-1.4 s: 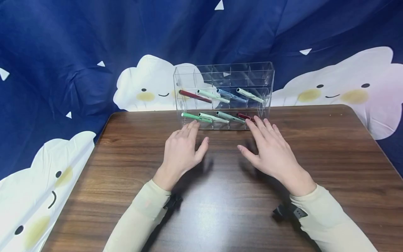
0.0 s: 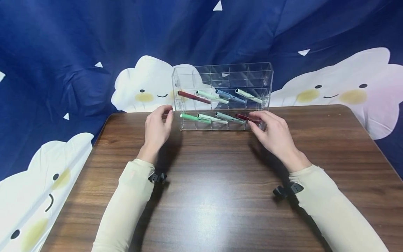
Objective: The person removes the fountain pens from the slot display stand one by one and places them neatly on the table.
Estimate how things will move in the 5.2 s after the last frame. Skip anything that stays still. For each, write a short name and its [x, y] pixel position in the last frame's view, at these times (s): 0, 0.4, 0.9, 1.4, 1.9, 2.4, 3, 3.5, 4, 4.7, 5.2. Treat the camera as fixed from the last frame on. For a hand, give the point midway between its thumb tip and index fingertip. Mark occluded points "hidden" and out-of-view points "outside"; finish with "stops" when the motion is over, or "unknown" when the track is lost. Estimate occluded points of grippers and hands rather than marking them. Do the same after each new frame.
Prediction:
dark red fountain pen: [248, 118] [248, 118] [248, 119] [248, 119] [252, 118] [254, 116] [258, 114] [262, 112] [265, 117] [273, 126] [273, 135]
right hand: [255, 118] [251, 116] [248, 117] [247, 117] [250, 115] [253, 114] [259, 110] [266, 108] [270, 110] [280, 118] [280, 124]

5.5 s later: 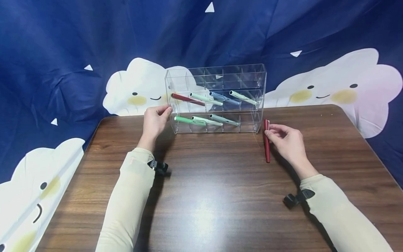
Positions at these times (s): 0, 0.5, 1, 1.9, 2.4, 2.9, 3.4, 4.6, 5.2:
right hand: [272, 129] [272, 134] [270, 135] [276, 135] [279, 131] [277, 122] [272, 112] [250, 97] [244, 95]

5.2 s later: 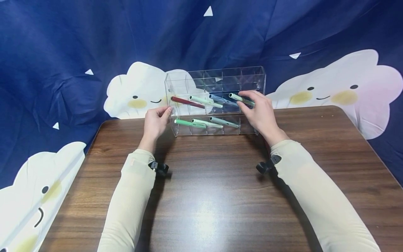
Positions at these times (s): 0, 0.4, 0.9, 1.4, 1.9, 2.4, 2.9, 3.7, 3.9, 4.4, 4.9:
pale mint fountain pen: [242, 100] [242, 100] [246, 98] [249, 93] [251, 91] [256, 93] [262, 100] [271, 118] [272, 121] [277, 128] [280, 135]
right hand: [243, 98] [243, 97] [246, 95] [251, 89] [255, 86] [260, 88] [268, 94] [277, 111] [278, 113] [282, 118] [284, 123]

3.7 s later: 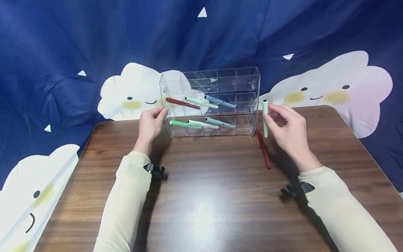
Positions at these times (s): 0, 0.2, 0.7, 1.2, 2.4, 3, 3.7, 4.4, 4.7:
pale mint fountain pen: [266, 118] [267, 121] [273, 128] [275, 135] [274, 145] [272, 148] [271, 150] [269, 154] [269, 154]
right hand: [271, 111] [273, 113] [277, 118] [279, 123] [278, 134] [276, 138] [273, 139] [275, 138] [276, 136]

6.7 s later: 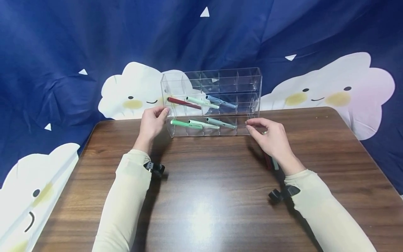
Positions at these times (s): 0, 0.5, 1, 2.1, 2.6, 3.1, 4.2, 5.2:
light blue fountain pen: [220, 122] [220, 122] [220, 122] [220, 122] [220, 122] [220, 123] [222, 122] [232, 119]
right hand: [252, 124] [246, 121] [239, 120] [226, 120] [223, 121] [221, 123] [224, 119] [234, 115]

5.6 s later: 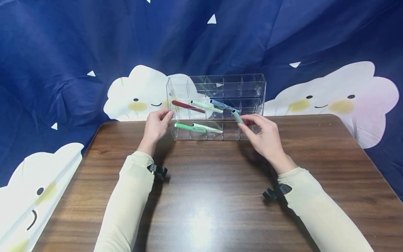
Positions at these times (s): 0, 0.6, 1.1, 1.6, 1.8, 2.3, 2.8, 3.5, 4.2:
light blue fountain pen: [242, 125] [250, 132] [255, 138] [260, 142] [265, 143] [275, 146] [282, 151] [283, 154] [282, 156]
right hand: [244, 122] [253, 126] [259, 130] [264, 134] [268, 135] [279, 137] [286, 141] [286, 145] [285, 146]

